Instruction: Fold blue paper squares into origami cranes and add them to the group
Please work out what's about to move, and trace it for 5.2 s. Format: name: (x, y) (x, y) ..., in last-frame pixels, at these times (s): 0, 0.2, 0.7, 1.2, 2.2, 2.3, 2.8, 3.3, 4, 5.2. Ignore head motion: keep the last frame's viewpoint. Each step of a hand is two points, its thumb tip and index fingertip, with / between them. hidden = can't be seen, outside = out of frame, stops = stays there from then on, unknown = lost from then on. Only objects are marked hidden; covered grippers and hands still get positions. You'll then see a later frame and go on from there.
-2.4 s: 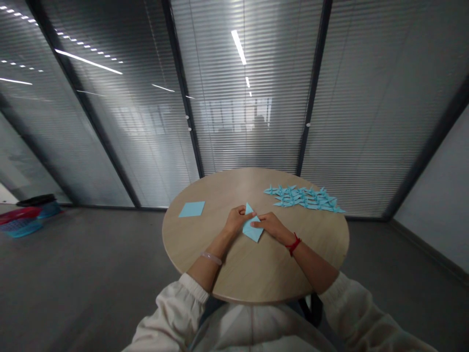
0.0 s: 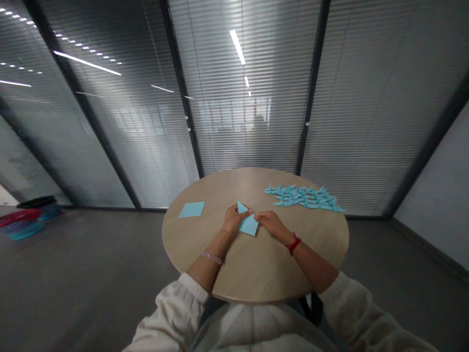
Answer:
blue origami paper: (248, 222) (247, 223) (250, 223) (256, 214) (258, 210) (258, 210) (257, 219) (252, 214) (253, 211) (254, 215)
left hand: (254, 211)/(248, 209) (250, 207)/(245, 206) (247, 204)/(248, 208) (258, 219)/(251, 197) (253, 212)/(254, 204) (251, 210)/(253, 204) (255, 213)/(253, 213) unknown
right hand: (253, 217)/(256, 225) (253, 217)/(255, 226) (254, 217)/(256, 225) (260, 210)/(259, 216) (264, 207)/(263, 213) (263, 207)/(262, 213) (258, 212)/(261, 210) stops

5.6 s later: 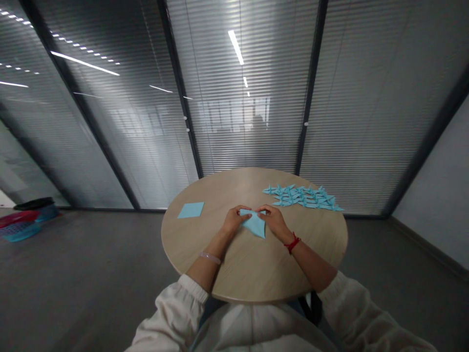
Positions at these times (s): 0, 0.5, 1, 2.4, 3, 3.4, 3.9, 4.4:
left hand: (253, 216)/(251, 211) (251, 214)/(249, 210) (251, 212)/(251, 209) (249, 211)/(250, 203) (248, 205)/(251, 208) (249, 206)/(251, 207) (246, 204)/(252, 207) (254, 213)/(253, 207)

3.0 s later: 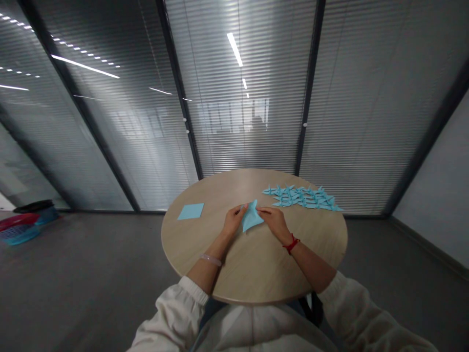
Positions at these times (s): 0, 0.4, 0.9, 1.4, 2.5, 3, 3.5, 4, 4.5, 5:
left hand: (248, 206)/(251, 209) (248, 206)/(251, 208) (246, 205)/(252, 208) (253, 214)/(252, 207) (252, 210)/(249, 212) (251, 209)/(248, 209) (252, 212)/(248, 210) (249, 207)/(247, 212) (245, 207)/(245, 210) (254, 218)/(252, 221)
right hand: (258, 212)/(255, 210) (258, 212)/(255, 211) (258, 212)/(256, 210) (256, 213)/(253, 212) (253, 217)/(249, 214) (250, 221)/(255, 205) (250, 220)/(250, 216) (256, 214)/(250, 221) (255, 215)/(253, 218) (258, 217)/(257, 214)

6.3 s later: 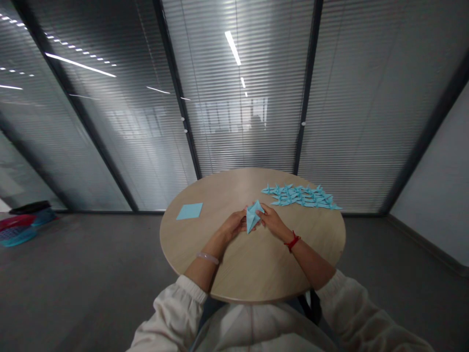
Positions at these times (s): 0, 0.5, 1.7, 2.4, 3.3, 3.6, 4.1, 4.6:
blue origami paper: (253, 215) (254, 218) (255, 222) (252, 223) (249, 227) (250, 223) (251, 221) (254, 213)
left hand: (249, 207)/(256, 214) (249, 207)/(255, 217) (252, 213)/(252, 217) (251, 210)/(248, 215) (253, 211)/(250, 217) (251, 210)/(247, 220) (251, 210)/(247, 222) (252, 211)/(251, 207)

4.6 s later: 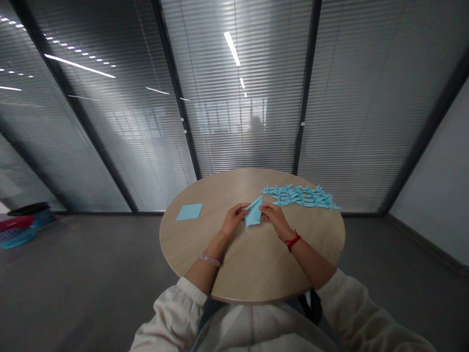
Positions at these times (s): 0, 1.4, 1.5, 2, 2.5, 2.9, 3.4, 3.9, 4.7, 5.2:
blue origami paper: (254, 213) (250, 218) (251, 219) (250, 221) (251, 227) (252, 230) (252, 223) (253, 226) (250, 226) (248, 221)
left hand: (251, 211)/(250, 207) (250, 213)/(247, 217) (251, 214)/(248, 216) (250, 214)/(247, 219) (253, 220)/(249, 216) (254, 223)/(252, 209) (248, 208)/(251, 219) (253, 219)/(251, 226) (253, 219)/(251, 223) (250, 210)/(245, 214)
right hand: (259, 207)/(260, 208) (256, 212)/(255, 213) (256, 212)/(255, 213) (254, 212)/(252, 213) (254, 217)/(254, 217) (254, 220)/(255, 221) (257, 215)/(257, 218) (257, 217)/(257, 219) (254, 219)/(255, 222) (257, 210)/(255, 208)

